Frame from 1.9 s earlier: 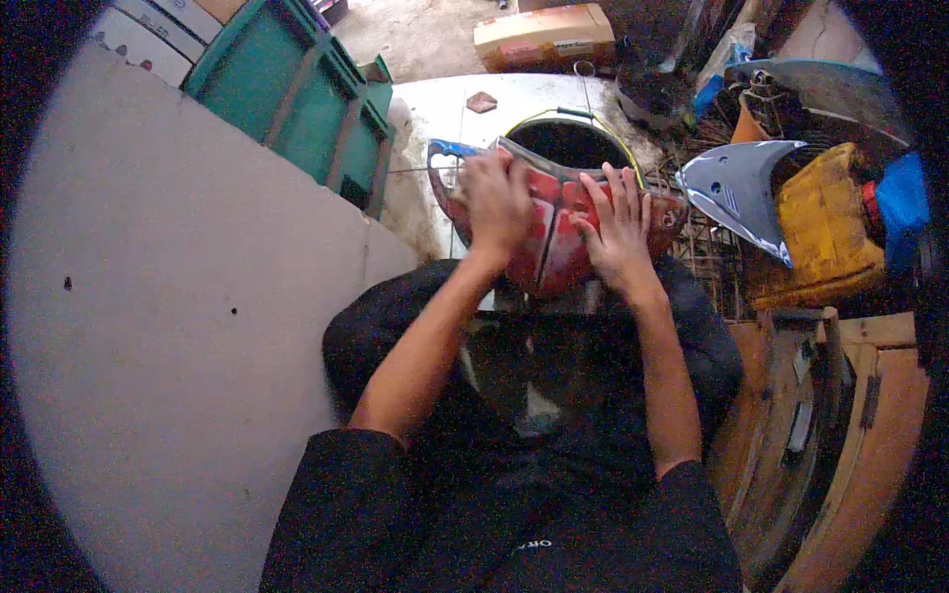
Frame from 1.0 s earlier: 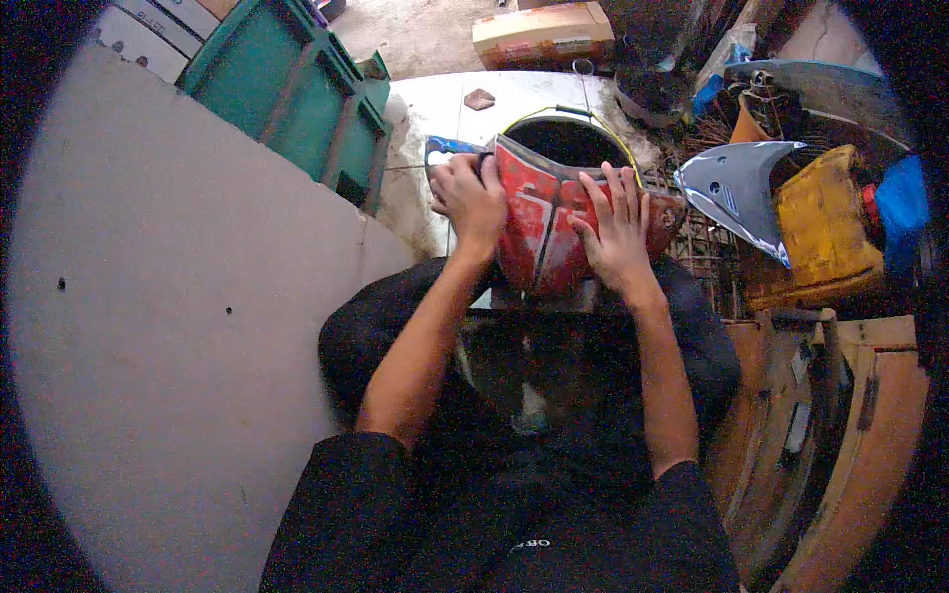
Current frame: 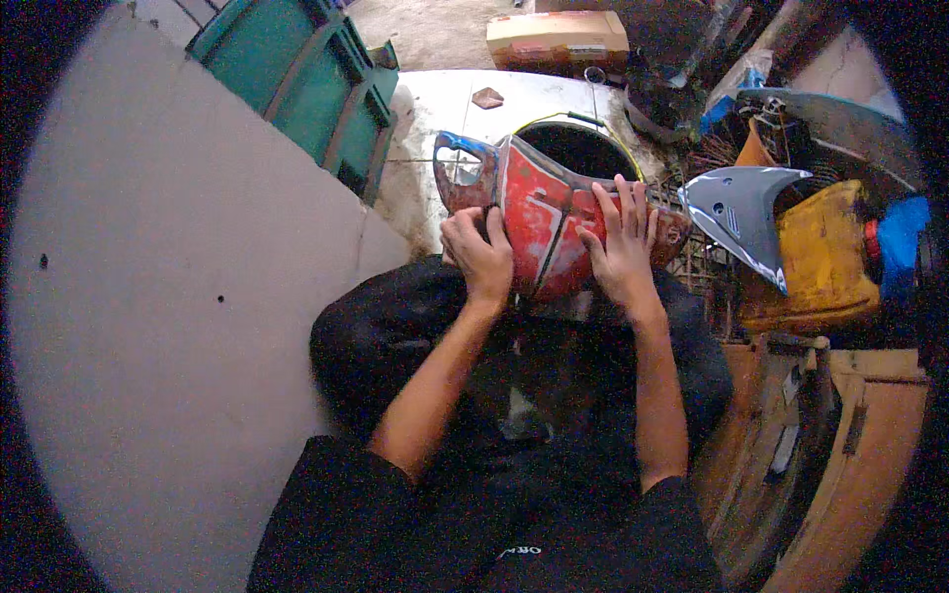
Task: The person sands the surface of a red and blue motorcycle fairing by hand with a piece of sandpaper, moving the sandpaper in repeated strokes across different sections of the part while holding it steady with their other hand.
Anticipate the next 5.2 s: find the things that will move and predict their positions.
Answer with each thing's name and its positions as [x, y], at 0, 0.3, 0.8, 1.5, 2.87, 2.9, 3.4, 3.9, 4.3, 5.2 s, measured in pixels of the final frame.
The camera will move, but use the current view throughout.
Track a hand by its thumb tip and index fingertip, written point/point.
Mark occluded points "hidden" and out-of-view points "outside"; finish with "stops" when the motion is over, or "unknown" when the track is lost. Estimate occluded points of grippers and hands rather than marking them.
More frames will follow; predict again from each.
dark piece of sandpaper: [486, 219] [475, 227] [485, 209] [481, 189] [478, 157] [480, 163] [486, 158] [488, 167] [487, 194] [487, 186]
left hand: [506, 220]/[491, 216] [493, 222]/[478, 219] [499, 200]/[483, 199] [492, 181]/[477, 180] [489, 163]/[475, 166] [492, 167]/[477, 169] [495, 153]/[481, 156] [500, 168]/[486, 168] [499, 176]/[488, 178] [494, 182]/[483, 181]

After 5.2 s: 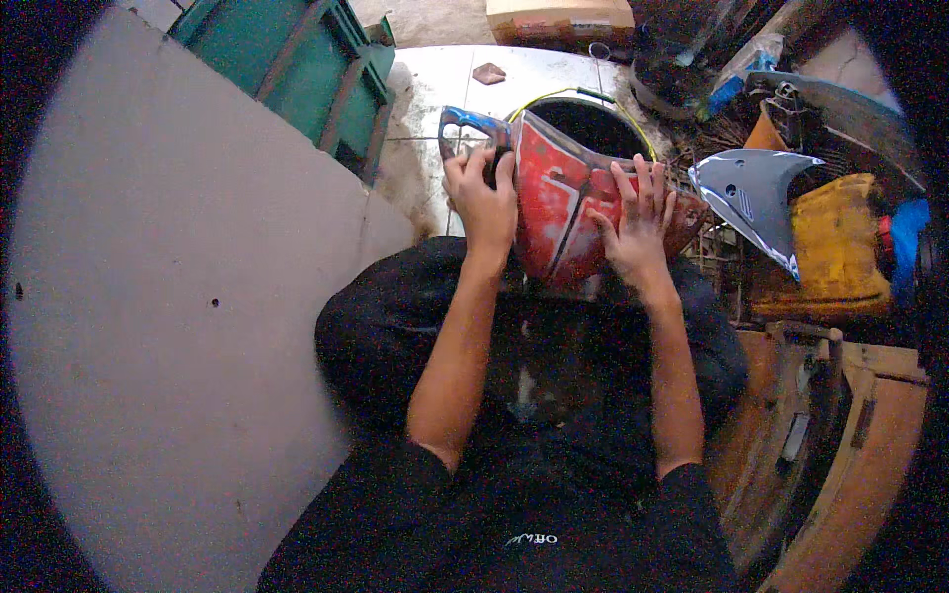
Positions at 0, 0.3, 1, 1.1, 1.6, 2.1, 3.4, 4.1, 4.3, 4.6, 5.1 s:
dark piece of sandpaper: [497, 163] [492, 165] [479, 192] [477, 189] [494, 196] [502, 207] [498, 220] stops
left hand: [505, 159]/[492, 158] [501, 157]/[491, 157] [481, 175]/[470, 176] [482, 175]/[469, 178] [486, 179]/[471, 180] [495, 193]/[478, 193] [500, 214]/[490, 209] [504, 214]/[492, 207] stops

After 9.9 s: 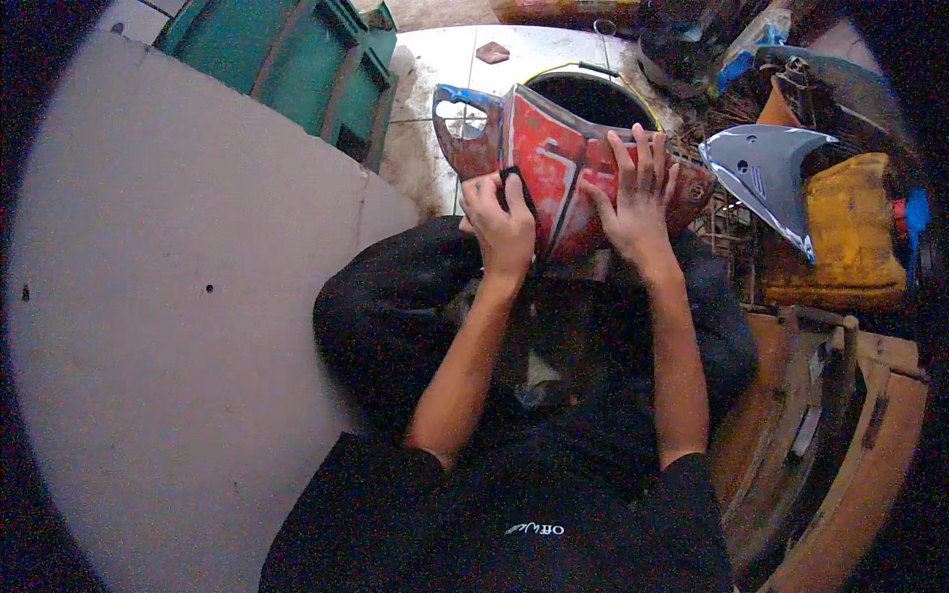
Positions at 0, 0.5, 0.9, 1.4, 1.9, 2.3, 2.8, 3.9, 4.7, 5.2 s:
dark piece of sandpaper: [509, 182] [519, 195] [501, 176] [520, 168] [540, 180] [530, 186] [541, 179] [533, 168] [558, 179] [590, 191]
left hand: [518, 182]/[508, 183] [520, 187]/[512, 190] [515, 180]/[506, 179] [532, 169]/[523, 168] [544, 174]/[534, 168] [543, 180]/[532, 168] [529, 169]/[525, 166] [522, 160]/[505, 138] [542, 160]/[518, 123] [585, 172]/[586, 113]

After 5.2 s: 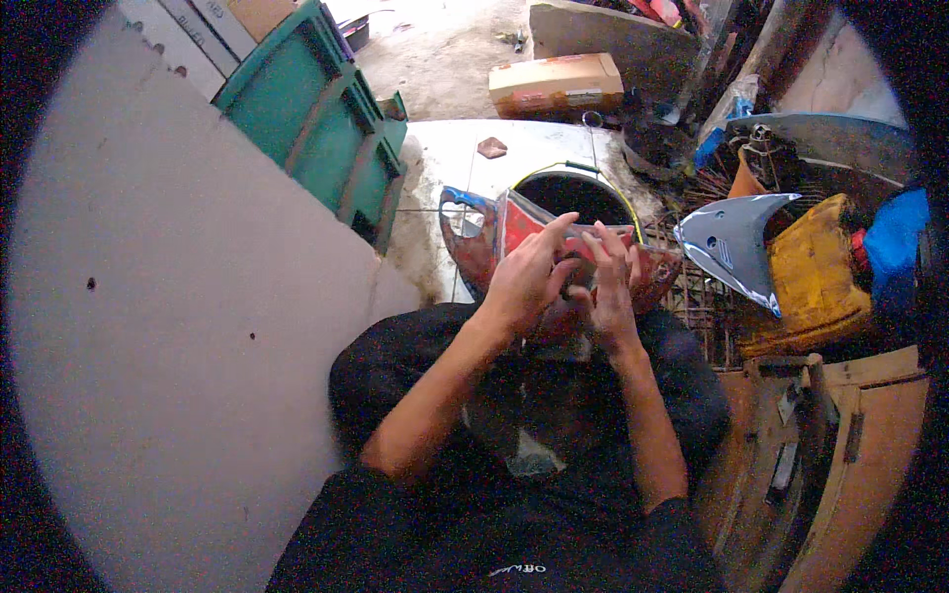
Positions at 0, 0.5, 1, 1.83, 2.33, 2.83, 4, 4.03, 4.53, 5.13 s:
dark piece of sandpaper: [572, 279] [512, 332] [534, 288] [573, 206] [543, 261] [551, 251] [547, 269] [541, 282] [547, 265] [539, 310]
left hand: [568, 262]/[569, 211] [521, 308]/[534, 273] [546, 285]/[549, 251] [497, 226]/[464, 210] [500, 236]/[461, 213] [506, 242]/[484, 215] [509, 246]/[481, 215] [508, 246]/[480, 213] [507, 250]/[478, 218] [516, 253]/[485, 216]
right hand: [567, 284]/[590, 233] [525, 345]/[521, 329] [541, 333]/[519, 324] [576, 254]/[567, 219] [558, 287]/[540, 260] [571, 280]/[557, 245] [564, 306]/[542, 272] [560, 309]/[534, 279] [561, 290]/[545, 260] [559, 314]/[533, 299]

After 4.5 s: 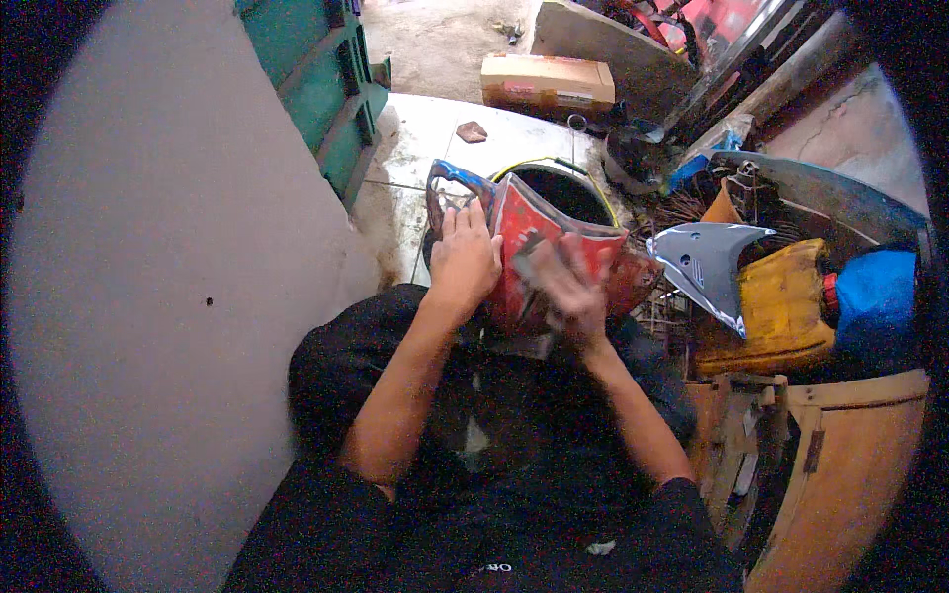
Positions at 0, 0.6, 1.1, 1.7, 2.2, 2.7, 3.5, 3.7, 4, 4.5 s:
dark piece of sandpaper: [532, 259] [516, 304] [545, 252] [548, 254] [607, 236] [592, 224] [597, 220] [602, 226] [588, 245] [584, 252]
left hand: [493, 238]/[467, 201] [501, 242]/[475, 199] [497, 243]/[471, 202] [501, 241]/[474, 199] [500, 239]/[472, 200] [500, 238]/[473, 197] [506, 242]/[472, 199] [504, 246]/[467, 202] [511, 245]/[472, 201] [520, 262]/[472, 198]
right hand: [543, 287]/[532, 254] [536, 310]/[511, 292] [552, 285]/[543, 250] [561, 287]/[545, 248] [586, 263]/[598, 226] [587, 244]/[584, 210] [588, 244]/[590, 206] [587, 255]/[581, 220] [578, 277]/[575, 241] [592, 279]/[602, 244]

